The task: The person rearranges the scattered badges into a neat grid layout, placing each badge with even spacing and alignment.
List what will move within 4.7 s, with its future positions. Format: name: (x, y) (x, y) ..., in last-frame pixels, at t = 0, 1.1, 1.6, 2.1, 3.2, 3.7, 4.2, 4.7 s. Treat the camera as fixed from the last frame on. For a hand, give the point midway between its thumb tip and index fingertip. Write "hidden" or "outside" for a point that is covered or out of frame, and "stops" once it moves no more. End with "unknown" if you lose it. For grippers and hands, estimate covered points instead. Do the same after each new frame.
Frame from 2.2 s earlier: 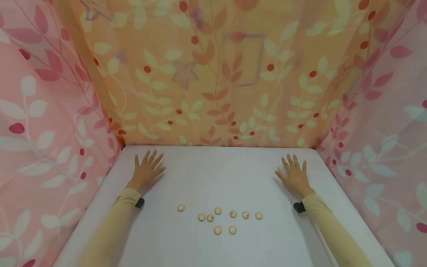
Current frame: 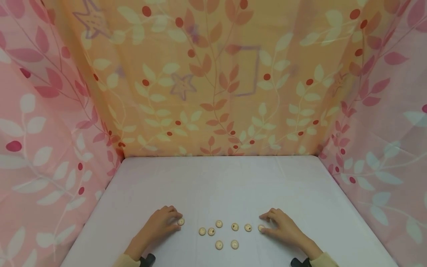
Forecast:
round cream badge: (262, 228) (261, 226) (258, 216) (256, 205) (254, 191) (253, 187) stops
right hand: (261, 226) (260, 228) (258, 218) (257, 208) (255, 193) (254, 188) stops

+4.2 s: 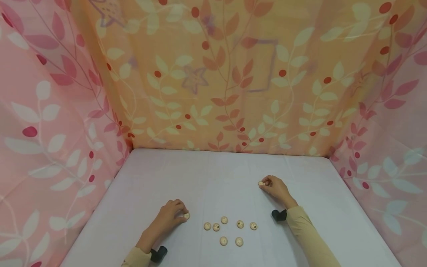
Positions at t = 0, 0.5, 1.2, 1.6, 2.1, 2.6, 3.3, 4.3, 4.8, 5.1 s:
right hand: (262, 185) (262, 185) (262, 189) (260, 194) (257, 201) (254, 208) (253, 219) (253, 229) (253, 228) (255, 224)

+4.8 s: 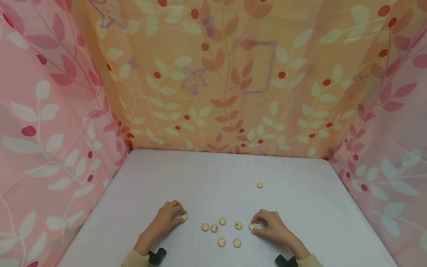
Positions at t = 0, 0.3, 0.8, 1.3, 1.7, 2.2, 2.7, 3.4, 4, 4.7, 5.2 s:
round cream badge with dark mark: (252, 226) (255, 222) (258, 216) (261, 209) (264, 203) (267, 196) (270, 192) (272, 188) stops
right hand: (252, 229) (254, 225) (258, 218) (261, 212) (264, 205) (267, 198) (271, 192) (273, 189) stops

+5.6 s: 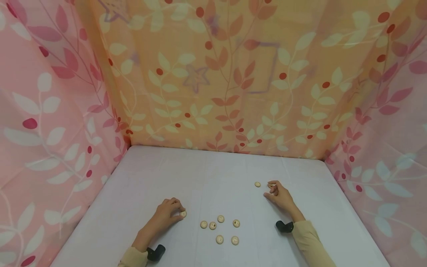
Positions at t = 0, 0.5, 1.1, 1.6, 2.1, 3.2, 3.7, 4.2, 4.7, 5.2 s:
round cream badge with dark mark: (236, 223) (236, 223) (236, 223) (236, 223) (236, 223) (236, 223) (238, 221) (243, 217) (252, 210) (263, 203)
right hand: (267, 190) (261, 198) (253, 206) (248, 211) (242, 216) (236, 226) (236, 225) (242, 220) (252, 213) (262, 206)

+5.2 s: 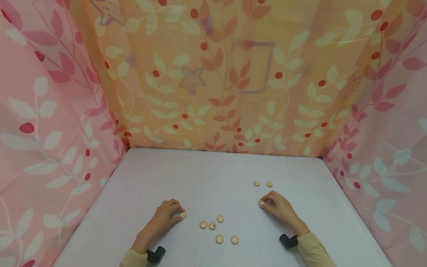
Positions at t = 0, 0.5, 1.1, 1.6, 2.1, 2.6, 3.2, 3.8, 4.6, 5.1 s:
round cream badge with dark mark: (262, 202) (269, 197) (276, 192) (279, 188) stops
right hand: (261, 205) (269, 199) (276, 193) (278, 189) (280, 187) (281, 186) (281, 187) (280, 188) (275, 194) (270, 199)

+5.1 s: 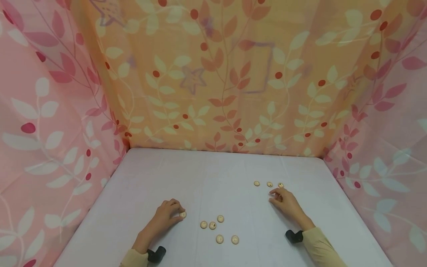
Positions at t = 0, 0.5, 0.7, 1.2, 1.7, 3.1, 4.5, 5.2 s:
right hand: (270, 198) (263, 202) (260, 204) (254, 208) (248, 212) (239, 228) (233, 244) (232, 243)

